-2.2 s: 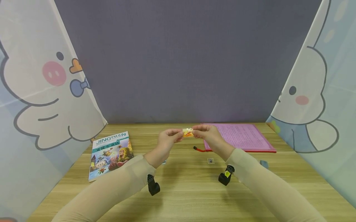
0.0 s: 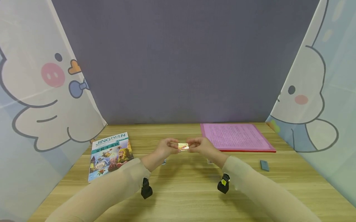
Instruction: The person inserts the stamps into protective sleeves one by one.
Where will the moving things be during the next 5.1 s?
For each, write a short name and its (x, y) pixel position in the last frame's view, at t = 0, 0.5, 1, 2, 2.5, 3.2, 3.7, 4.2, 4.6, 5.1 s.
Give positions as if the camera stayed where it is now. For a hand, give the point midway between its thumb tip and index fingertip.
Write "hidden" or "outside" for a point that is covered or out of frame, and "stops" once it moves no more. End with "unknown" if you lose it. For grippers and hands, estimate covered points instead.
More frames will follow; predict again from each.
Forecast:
yellow and orange stamp in clear sleeve: (184, 147) (183, 153) (182, 157) stops
left hand: (179, 149) (178, 157) (178, 162) (179, 164) (182, 162) (201, 174) (210, 180) (217, 182) stops
right hand: (187, 148) (187, 155) (186, 160) (186, 163) (192, 155) (206, 156) (213, 162) stops

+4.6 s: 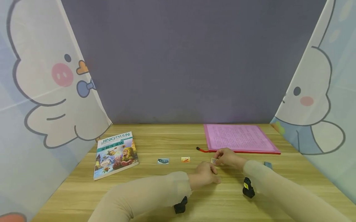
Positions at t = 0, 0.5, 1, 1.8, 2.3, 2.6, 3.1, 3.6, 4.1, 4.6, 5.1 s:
small beige stamp with dark center: (214, 160) (214, 161) (215, 159) (215, 141) (211, 137) (209, 135) (207, 131) (206, 131) stops
left hand: (220, 183) (219, 185) (215, 179) (205, 149) (202, 142) (202, 140) (199, 138) stops
right hand: (216, 166) (216, 165) (217, 160) (215, 139) (212, 134) (209, 133) (208, 131) (206, 131) stops

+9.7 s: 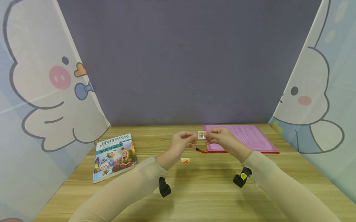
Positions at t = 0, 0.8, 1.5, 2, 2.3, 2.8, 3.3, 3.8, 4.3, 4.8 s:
small beige stamp with dark center: (202, 135) (199, 136) (199, 136) (199, 136) (199, 137) (200, 139) (203, 142) (206, 147) (208, 151) (208, 155)
small clear protective sleeve: (200, 135) (199, 136) (199, 136) (199, 136) (199, 137) (200, 139) (203, 142) (206, 147) (208, 151) (208, 155)
left hand: (197, 137) (197, 137) (196, 138) (196, 138) (196, 139) (197, 138) (200, 142) (203, 148) (205, 155) (206, 159)
right hand: (204, 137) (204, 138) (203, 138) (202, 137) (205, 136) (205, 140) (207, 144) (210, 149) (212, 153) (213, 158)

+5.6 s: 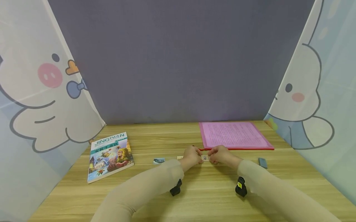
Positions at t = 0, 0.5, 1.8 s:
left hand: (203, 162) (203, 162) (197, 151)
right hand: (210, 161) (211, 162) (213, 152)

